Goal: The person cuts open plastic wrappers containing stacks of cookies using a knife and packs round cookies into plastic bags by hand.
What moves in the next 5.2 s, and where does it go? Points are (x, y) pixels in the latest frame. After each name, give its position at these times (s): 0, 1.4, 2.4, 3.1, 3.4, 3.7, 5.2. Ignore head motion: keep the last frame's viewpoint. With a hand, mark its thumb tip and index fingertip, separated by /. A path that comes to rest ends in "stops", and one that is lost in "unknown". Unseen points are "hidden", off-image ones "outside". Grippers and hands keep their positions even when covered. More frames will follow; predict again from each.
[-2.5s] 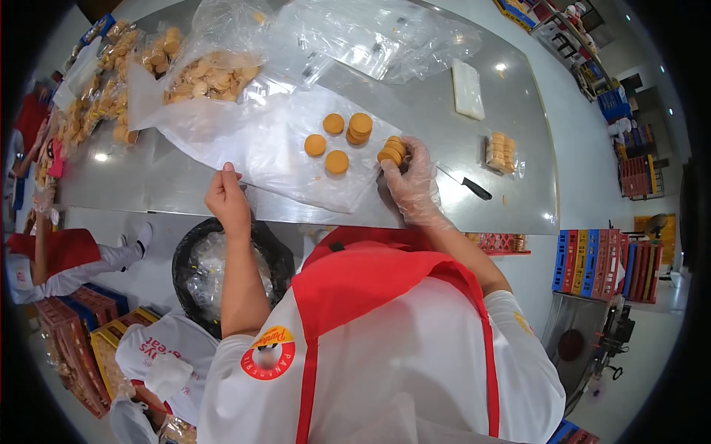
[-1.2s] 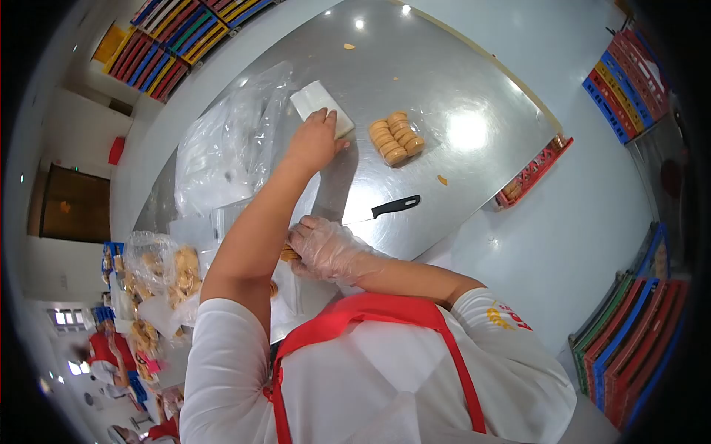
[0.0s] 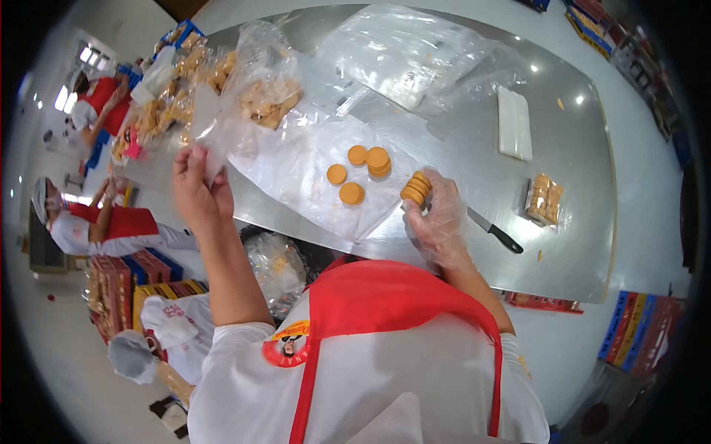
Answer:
stack of round cookies: (417, 189) (310, 176) (286, 172) (273, 156) (308, 144) (307, 162) (303, 175)
small clear plastic bag: (208, 131) (222, 231) (201, 240) (325, 243) (317, 244) (292, 254) (292, 174)
left hand: (194, 151)/(194, 151) (194, 234)/(196, 222) (188, 241)/(188, 235) (293, 200)/(286, 200) (269, 182)/(272, 181) (278, 173)/(282, 168) (285, 196)/(269, 109)
right hand: (414, 201)/(428, 171) (315, 176)/(318, 174) (290, 175)/(287, 156) (273, 157)/(277, 152) (312, 140)/(309, 137) (296, 159)/(305, 141) (324, 202)/(318, 142)

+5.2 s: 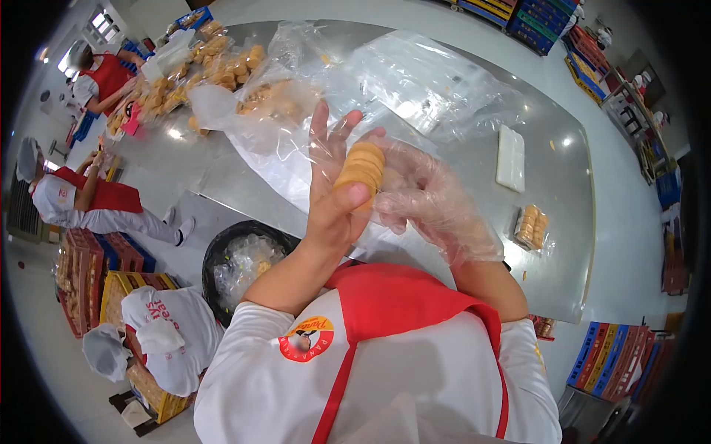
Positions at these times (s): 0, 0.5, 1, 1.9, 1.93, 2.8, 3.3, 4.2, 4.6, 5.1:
stack of round cookies: (361, 174) (360, 155) (332, 135) (296, 235) (292, 235) (256, 248) (266, 233) (288, 222) (246, 233) (235, 262)
small clear plastic bag: (350, 172) (375, 167) (369, 177) (340, 244) (340, 245) (270, 249) (280, 223) (304, 212) (255, 219) (241, 246)
short stack of round cookies: hidden hidden hidden (353, 164) (353, 164) (366, 171) (304, 204) (356, 215) (326, 175) (324, 182)
left hand: (360, 189)/(328, 107) (364, 186)/(337, 95) (380, 197)/(355, 147) (282, 214)/(309, 205) (272, 213)/(300, 206) (209, 231)/(248, 223) (224, 216)/(257, 213) (244, 196)/(279, 196) (200, 219)/(232, 210) (196, 257)/(220, 247)
right hand: (381, 201)/(371, 148) (365, 198)/(381, 125) (330, 178)/(363, 106) (294, 256)/(274, 232) (301, 251)/(282, 229) (363, 173)/(369, 165) (309, 200)/(306, 202) (379, 228)/(371, 212) (343, 182)/(333, 174) (334, 182)/(327, 175)

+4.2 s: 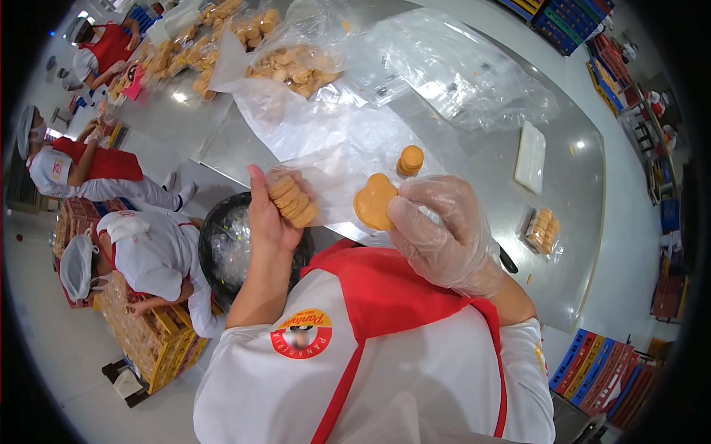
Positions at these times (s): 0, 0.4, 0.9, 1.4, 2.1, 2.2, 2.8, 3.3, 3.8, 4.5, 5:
stack of round cookies: (292, 201) (238, 211) (217, 239) (216, 231) (221, 225) (222, 225) (226, 223) (228, 222) (230, 222) (225, 226) (255, 185)
small clear plastic bag: (311, 191) (247, 198) (223, 224) (222, 217) (227, 213) (229, 212) (232, 210) (234, 209) (235, 209) (232, 215) (266, 176)
short stack of round cookies: (375, 206) (340, 150) (340, 156) (344, 155) (343, 156) (344, 156) stops
left hand: (245, 169)/(285, 171) (196, 192)/(232, 183) (190, 231)/(216, 221) (191, 226)/(215, 216) (195, 220)/(219, 210) (195, 218)/(220, 210) (197, 214)/(225, 207) (199, 213)/(229, 207) (201, 212)/(231, 205) (197, 214)/(225, 206) (233, 176)/(257, 164)
right hand: (399, 223)/(395, 207) (356, 160)/(347, 150) (346, 159)/(339, 150) (349, 162)/(340, 152) (348, 165)/(344, 149) (350, 165)/(344, 148) (349, 166)/(342, 146) (350, 165)/(343, 147) (351, 165)/(344, 150) (376, 102)/(384, 102) (428, 203)/(441, 220)

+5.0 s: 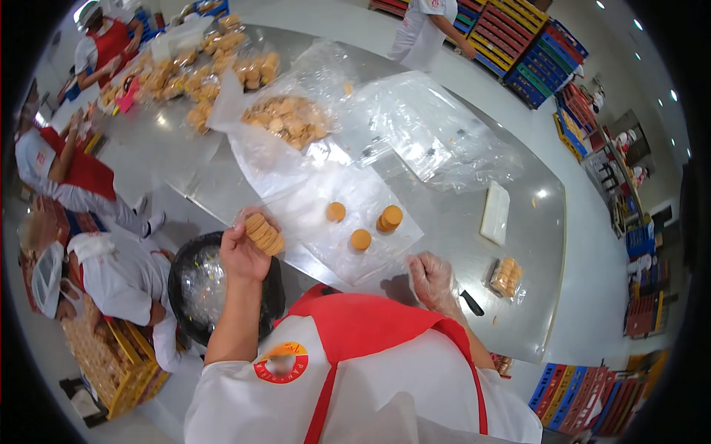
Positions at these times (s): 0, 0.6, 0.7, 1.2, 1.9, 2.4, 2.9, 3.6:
stack of round cookies: (264, 234) (316, 180) (317, 179) (314, 180) (316, 177) (313, 179) stops
small clear plastic bag: (277, 228) (329, 174) (329, 174) (326, 174) (330, 176) (326, 175) (322, 172) (315, 174)
black-handled knife: (469, 300) (469, 300) (469, 300) (454, 283) (474, 274) (330, 208) (321, 208) (325, 195)
left hand: (232, 219)/(256, 211) (306, 178)/(302, 163) (313, 178)/(308, 163) (313, 179)/(306, 166) (317, 182)/(310, 167) (317, 182)/(307, 164) (319, 191)/(301, 161) (278, 236)/(269, 213)
right hand: (409, 258)/(419, 273) (424, 279)/(425, 290) (424, 279)/(426, 290) (464, 286)/(469, 282) (473, 284)/(477, 278) (344, 213)/(345, 211) (341, 218)/(338, 210) (327, 217)/(332, 206)

